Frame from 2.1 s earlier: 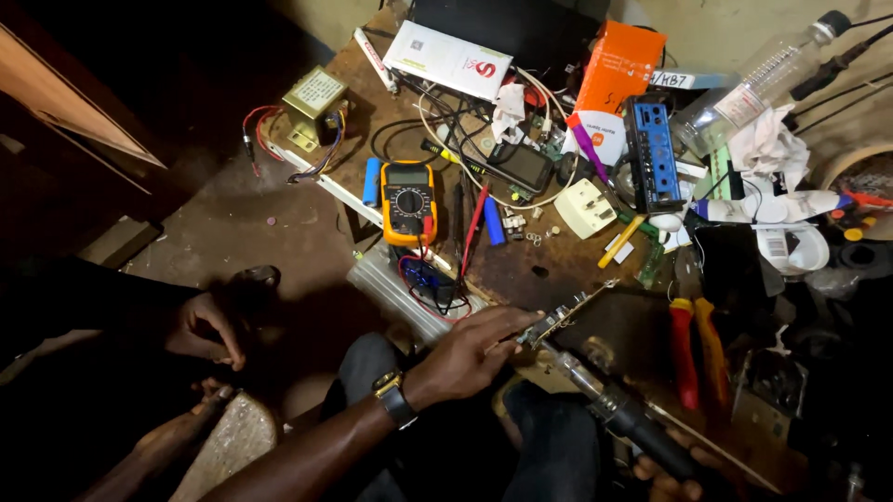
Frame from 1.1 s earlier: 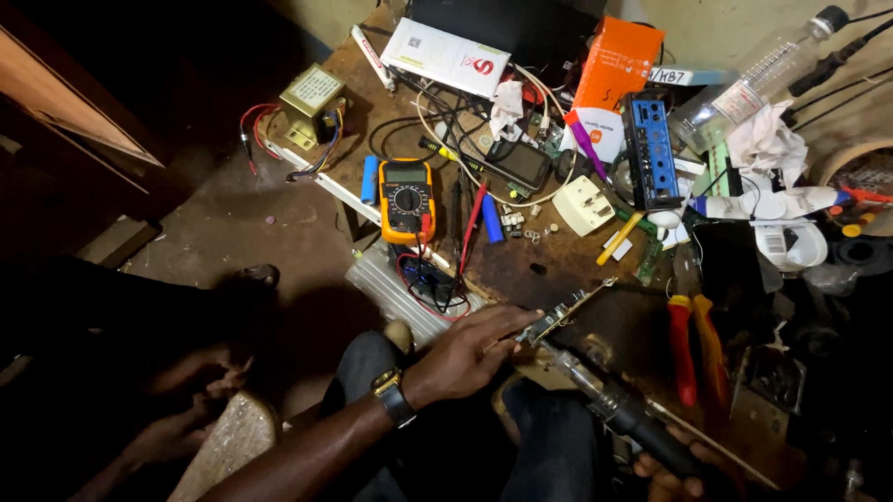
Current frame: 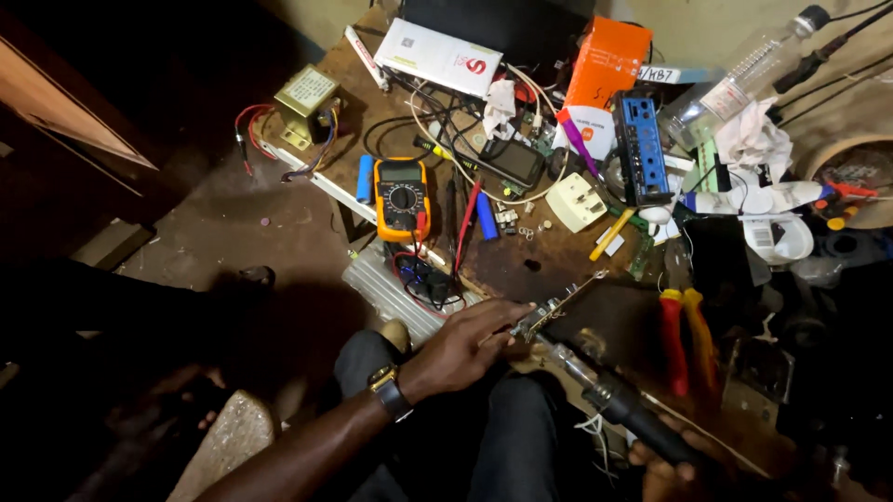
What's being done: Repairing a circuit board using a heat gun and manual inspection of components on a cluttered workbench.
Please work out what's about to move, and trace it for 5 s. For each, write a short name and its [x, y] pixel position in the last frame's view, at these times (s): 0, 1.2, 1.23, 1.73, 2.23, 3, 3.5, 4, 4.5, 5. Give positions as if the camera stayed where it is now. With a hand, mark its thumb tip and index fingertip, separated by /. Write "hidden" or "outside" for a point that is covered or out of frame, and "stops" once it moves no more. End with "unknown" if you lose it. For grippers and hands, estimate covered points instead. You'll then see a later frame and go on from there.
right hand: [669, 427]/[644, 405] [676, 455]/[646, 450] [671, 459]/[640, 456] [676, 470]/[683, 446] [689, 456]/[659, 434] [665, 432]/[628, 418] [672, 433]/[637, 455] [695, 458]/[664, 432] [682, 445]/[650, 435] [683, 449]/[649, 436]

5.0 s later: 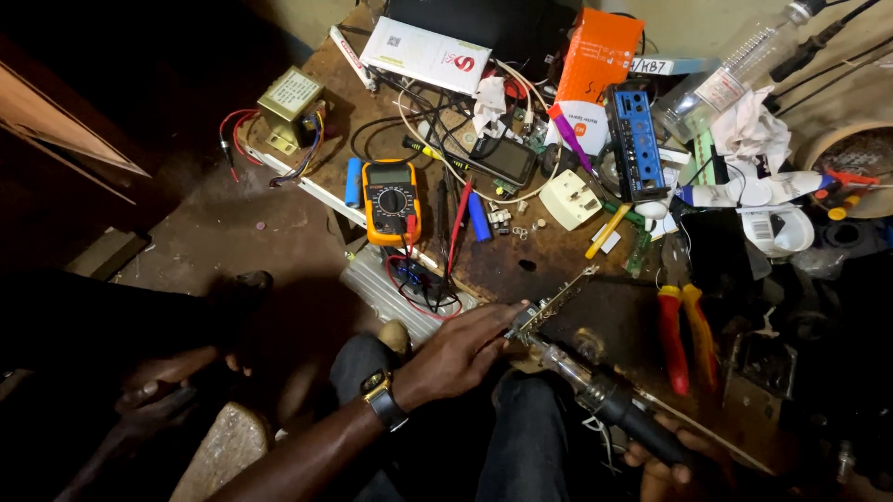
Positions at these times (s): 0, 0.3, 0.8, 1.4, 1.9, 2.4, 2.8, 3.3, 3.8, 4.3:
right hand: [685, 443]/[651, 430] [676, 436]/[639, 442] [666, 432]/[636, 444] [683, 440]/[656, 423] [689, 450]/[663, 427] [679, 432]/[652, 416] [680, 471]/[674, 444] [681, 436]/[645, 423] [691, 449]/[659, 419] [681, 456]/[670, 426]

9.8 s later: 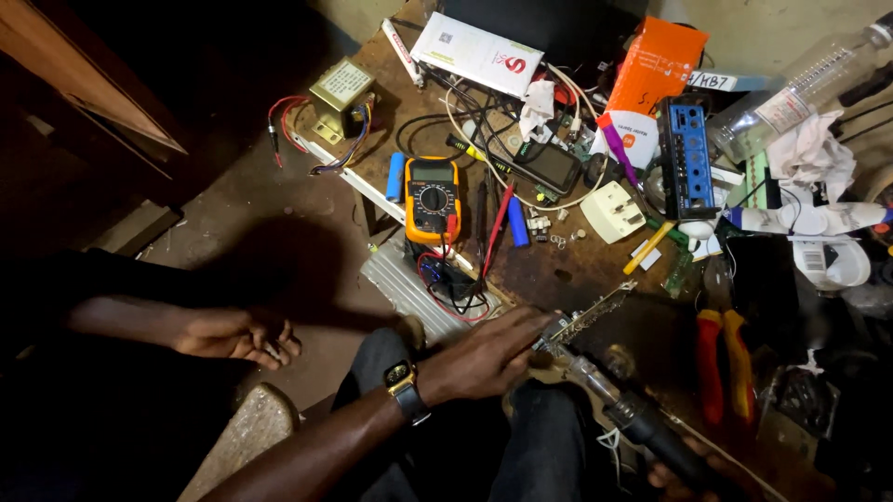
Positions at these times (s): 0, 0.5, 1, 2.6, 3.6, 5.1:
black-handled heat tool: hidden hidden [636, 420] [659, 415] outside hidden
left hand: [533, 353]/[557, 317] [530, 351]/[562, 318] [532, 353]/[565, 320] [532, 338]/[562, 289] [514, 340]/[520, 293] [525, 338]/[536, 289]

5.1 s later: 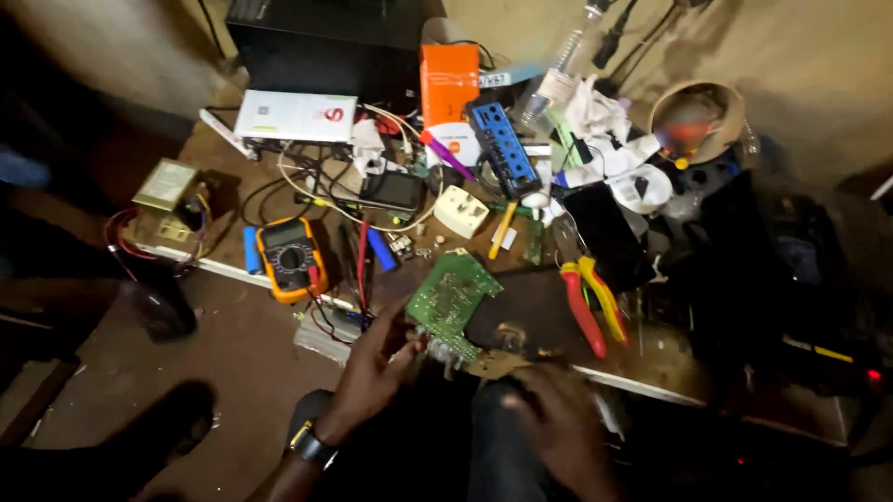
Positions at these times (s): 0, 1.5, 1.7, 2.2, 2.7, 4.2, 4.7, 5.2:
green circuit board: [451, 301] [478, 283] stops
small metal potentiometer: [416, 337] [442, 353] [443, 357] [441, 360] stops
left hand: [415, 344]/[410, 296] [429, 361]/[435, 345] [430, 363]/[436, 353] [427, 362]/[432, 355] [429, 362]/[434, 356] [432, 370]/[440, 349] stops
right hand: [535, 390]/[536, 367] [459, 369]/[461, 348] [448, 367]/[451, 344] [443, 370]/[447, 346] [444, 374]/[451, 352] [451, 370]/[449, 358] [451, 378]/[456, 363] [447, 379]/[454, 368]

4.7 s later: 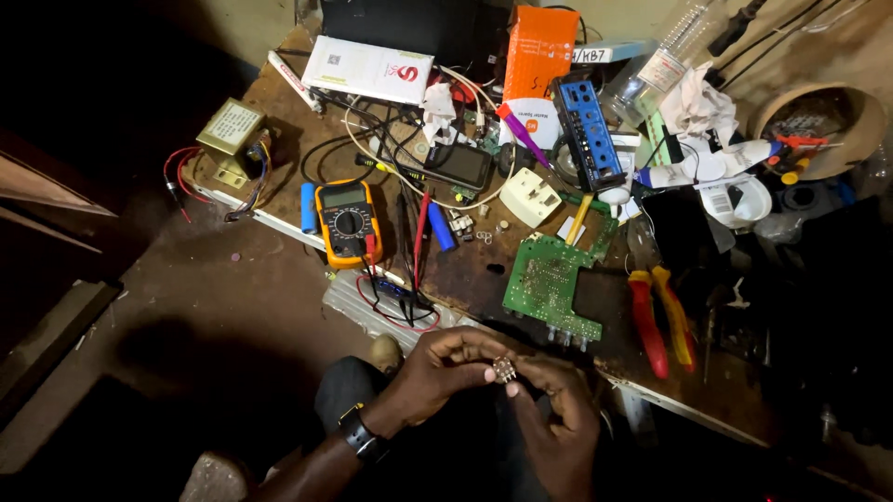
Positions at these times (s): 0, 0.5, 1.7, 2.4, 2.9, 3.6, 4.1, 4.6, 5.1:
left hand: [497, 375]/[503, 353] [495, 374]/[500, 355] [494, 364]/[508, 357] [492, 364]/[506, 356] [492, 365]/[509, 350] [488, 370]/[499, 371] [488, 367]/[494, 374] [485, 366]/[501, 366] [481, 358]/[500, 358]
right hand: [514, 385]/[521, 370] [508, 385]/[518, 374] [511, 384]/[519, 371] [511, 385]/[518, 376] [507, 382]/[517, 370] [509, 385]/[516, 379] [510, 386]/[517, 364] [501, 388]/[511, 376] [495, 386]/[504, 374]

